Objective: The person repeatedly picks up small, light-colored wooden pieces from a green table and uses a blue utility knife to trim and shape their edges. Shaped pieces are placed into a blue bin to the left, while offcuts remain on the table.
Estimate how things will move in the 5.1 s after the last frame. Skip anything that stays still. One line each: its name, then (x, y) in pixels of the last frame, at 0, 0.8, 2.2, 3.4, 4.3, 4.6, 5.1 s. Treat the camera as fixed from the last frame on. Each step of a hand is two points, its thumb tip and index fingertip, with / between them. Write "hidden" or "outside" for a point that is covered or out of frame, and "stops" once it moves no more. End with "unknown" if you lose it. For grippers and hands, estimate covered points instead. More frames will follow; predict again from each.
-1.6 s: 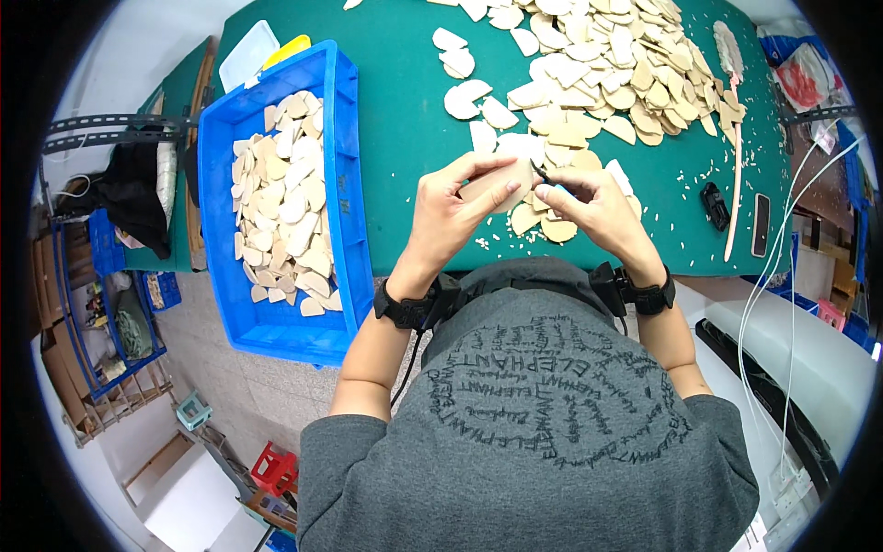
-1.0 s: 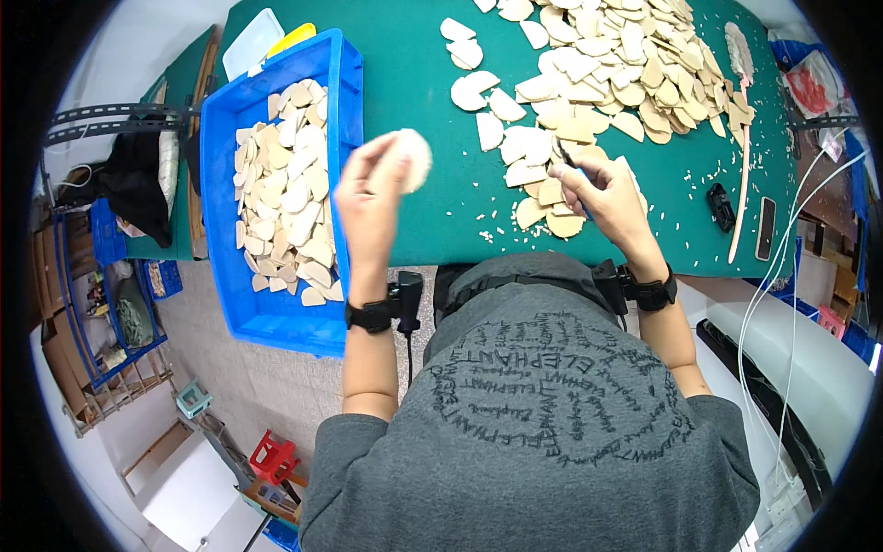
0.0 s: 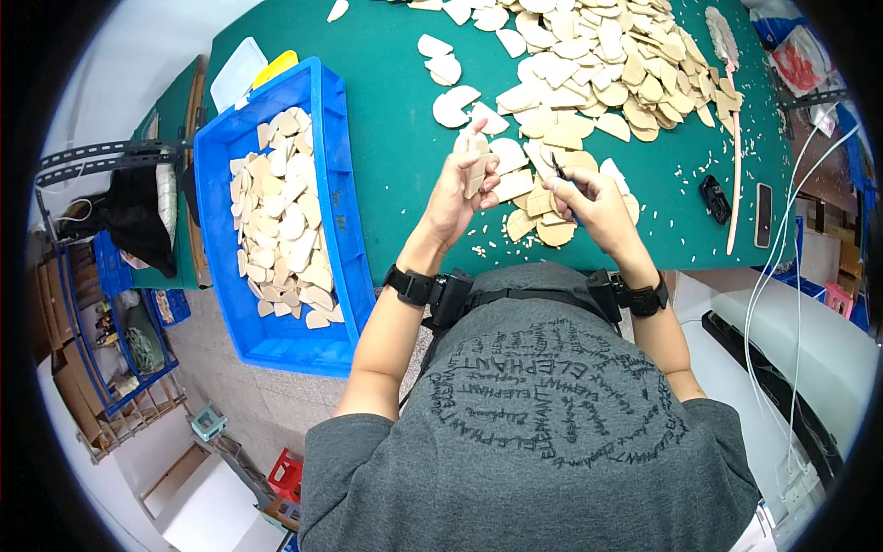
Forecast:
blue-handled cutter: (563, 177) (533, 189) (560, 182) (626, 181) (533, 213) (531, 213) (580, 189)
half-round wooden piece: (476, 164) (462, 184) (404, 190) hidden hidden hidden hidden
half-round wooden piece: (513, 185) (513, 185) (513, 185) (510, 178) (488, 217) (487, 215) hidden
left hand: (482, 156)/(498, 138) (465, 165)/(450, 177) (388, 177)/(372, 172) (515, 186)/(509, 171) (484, 211)/(483, 205) (482, 211)/(481, 202) (300, 199)/(288, 193)
right hand: (549, 184)/(547, 191) (513, 197)/(510, 187) (534, 193)/(534, 186) (610, 191)/(606, 178) (519, 228)/(520, 215) (517, 225)/(518, 218) (559, 197)/(559, 195)

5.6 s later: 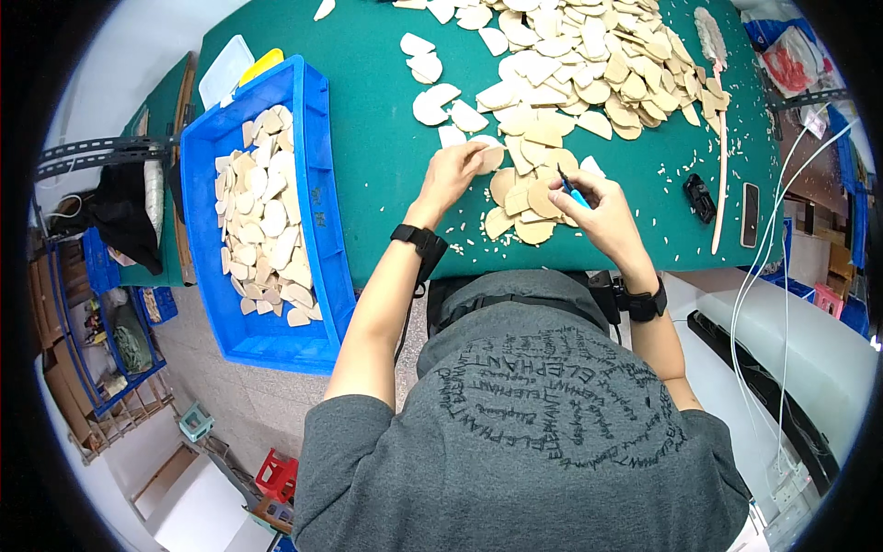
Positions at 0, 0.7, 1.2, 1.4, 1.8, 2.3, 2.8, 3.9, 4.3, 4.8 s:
blue-handled cutter: (573, 190) (519, 197) (519, 197) (517, 197) (518, 197) (537, 183) (579, 193) (531, 203) (523, 201) (521, 203)
half-round wooden piece: (486, 156) (467, 202) (466, 206) (465, 206) (467, 205) (363, 194) hidden hidden hidden hidden
half-round wooden piece: hidden (478, 156) (478, 156) (478, 156) (478, 156) (478, 156) (490, 156) (452, 201) (452, 214) (449, 220)
left hand: (483, 161)/(486, 147) (467, 188)/(468, 184) (471, 189)/(470, 185) (470, 189)/(470, 184) (471, 188)/(469, 183) (352, 186)/(356, 178) (486, 169)/(503, 150) (470, 206)/(457, 194) (472, 209)/(468, 177) (468, 214)/(466, 180)
right hand: (552, 195)/(555, 190) (498, 207)/(505, 196) (497, 208)/(503, 197) (497, 207)/(502, 198) (499, 206)/(502, 202) (514, 191)/(516, 188) (560, 197)/(561, 191) (513, 211)/(514, 206) (503, 213)/(504, 204) (501, 214)/(502, 201)

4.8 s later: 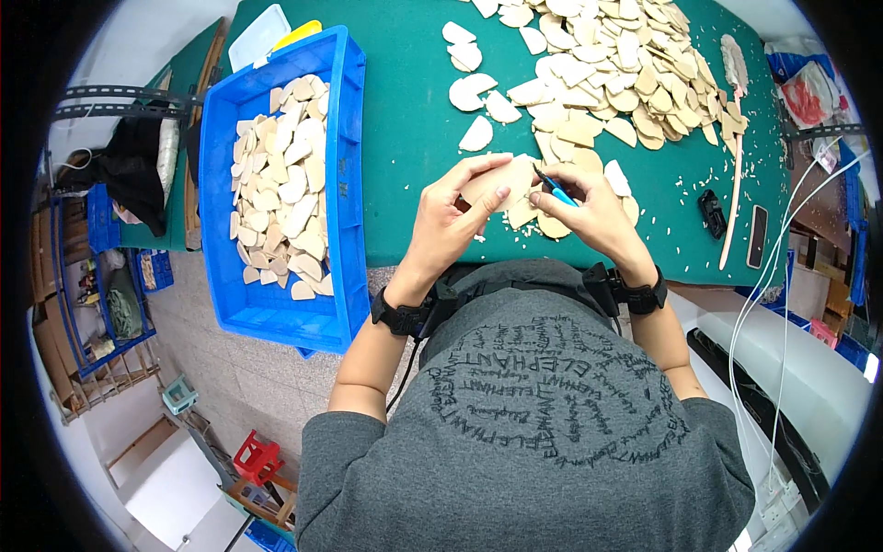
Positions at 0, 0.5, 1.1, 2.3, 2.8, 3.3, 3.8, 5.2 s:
blue-handled cutter: (555, 189) (556, 184) (555, 184) (583, 190) (554, 182) (557, 181) (554, 174) (560, 140)
half-round wooden piece: (476, 134) (476, 134) (476, 134) (487, 142) (472, 173) (498, 163) (499, 160) hidden
half-round wooden piece: (464, 97) (464, 97) (464, 97) (464, 97) (464, 97) (464, 97) (464, 97) (492, 89)
left hand: (506, 191)/(506, 159) (508, 188)/(507, 158) (508, 188)/(506, 160) (493, 142)/(481, 130) (460, 134)/(479, 142) (478, 147)/(497, 153) (487, 152)/(501, 154) (493, 100)/(489, 96)
right hand: (535, 197)/(535, 186) (538, 193)/(537, 187) (537, 191)/(537, 188) (567, 194)/(566, 190) (536, 188)/(535, 186) (536, 185)/(534, 180) (534, 178)/(533, 174) (540, 138)/(541, 137)

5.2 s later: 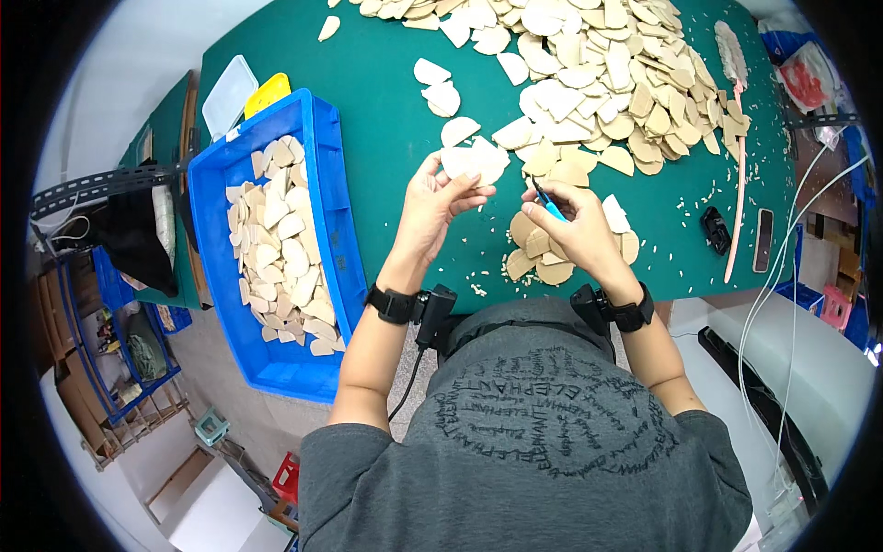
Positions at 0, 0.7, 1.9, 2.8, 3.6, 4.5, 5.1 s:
blue-handled cutter: (549, 204) (535, 225) (565, 206) (541, 232) (539, 238) (551, 210) (554, 202)
half-round wooden piece: (470, 164) (470, 229) hidden hidden hidden hidden hidden
half-round wooden piece: (493, 150) (493, 150) (489, 154) (477, 244) (478, 268) hidden hidden
half-round wooden piece: (459, 130) (459, 130) (459, 130) (459, 130) (459, 130) (459, 130) (474, 152)
left hand: (473, 170)/(470, 160) (481, 227)/(465, 203) (490, 163)/(459, 151) (483, 228)/(479, 202) (486, 246)/(481, 225) (297, 199)/(280, 198) (484, 164)/(474, 155)
right hand: (527, 208)/(529, 199) (514, 230)/(512, 216) (543, 210)/(546, 204) (517, 241)/(519, 230) (520, 248)/(520, 237) (529, 217)/(535, 216) (537, 208)/(539, 207)

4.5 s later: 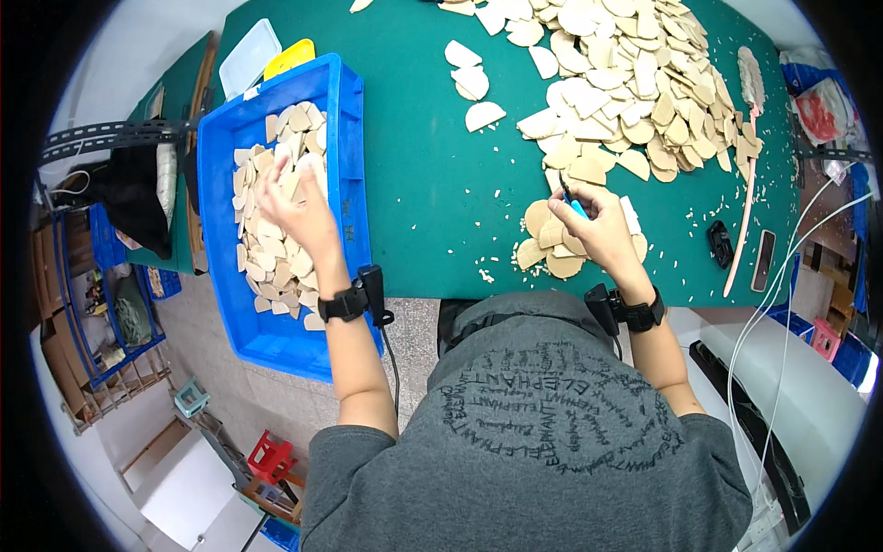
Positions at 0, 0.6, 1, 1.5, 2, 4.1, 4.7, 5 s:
blue-handled cutter: (573, 201) (575, 194) (569, 206) (567, 225) (562, 223) (573, 217) (569, 205) (573, 194)
half-round wooden piece: (484, 116) (500, 137) (512, 194) (516, 222) (508, 220) hidden hidden hidden
half-round wooden piece: (470, 80) (470, 80) (470, 80) (470, 80) (470, 80) (521, 216) (498, 209) hidden
left hand: (315, 161)/(296, 158) (508, 151)/(498, 140) (527, 205)/(520, 179) (527, 231)/(522, 207) (520, 228)/(513, 205) (531, 223)/(531, 199) (502, 216)/(507, 199) (310, 182)/(288, 170)
right hand: (551, 205)/(555, 206) (558, 198)/(559, 198) (548, 208)/(545, 199) (548, 229)/(547, 219) (545, 227)/(548, 223) (554, 224)/(553, 205) (547, 212)/(550, 206) (554, 198)/(556, 194)

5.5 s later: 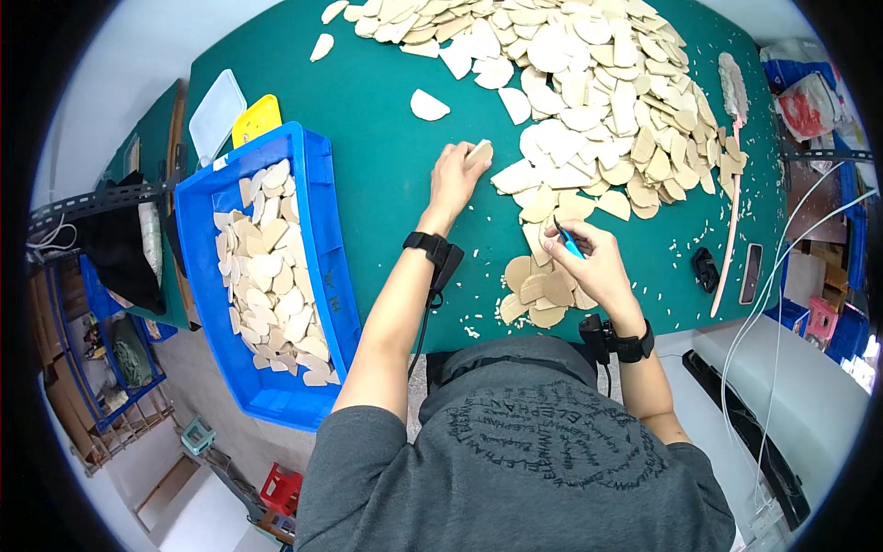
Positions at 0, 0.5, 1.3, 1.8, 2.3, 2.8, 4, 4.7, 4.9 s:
blue-handled cutter: (567, 240) (554, 260) (525, 306) (610, 301) (617, 302) (620, 320) (593, 318) (598, 318) (577, 329)
half-round wooden piece: (477, 156) (501, 278) (457, 354) hidden hidden hidden hidden hidden hidden
half-round wooden piece: hidden hidden hidden (531, 306) (538, 291) (584, 339) (437, 328) hidden hidden
half-round wooden piece: (512, 308) (512, 308) (512, 308) (512, 308) (512, 308) (512, 308) (512, 308) (508, 301) (519, 339)
left hand: (489, 164)/(475, 151) (521, 269)/(524, 247) (481, 335)/(486, 310) (384, 265)/(353, 244) (533, 289)/(536, 279) (585, 334)/(581, 308) (426, 324)/(415, 304) (514, 304)/(503, 299) (523, 340)/(519, 323)
right hand: (549, 244)/(551, 232) (534, 269)/(537, 239) (506, 315)/(507, 301) (590, 302)/(588, 295) (602, 307)/(600, 292) (606, 332)/(601, 314) (570, 326)/(570, 312) (577, 325)/(577, 312) (558, 340)/(557, 322)

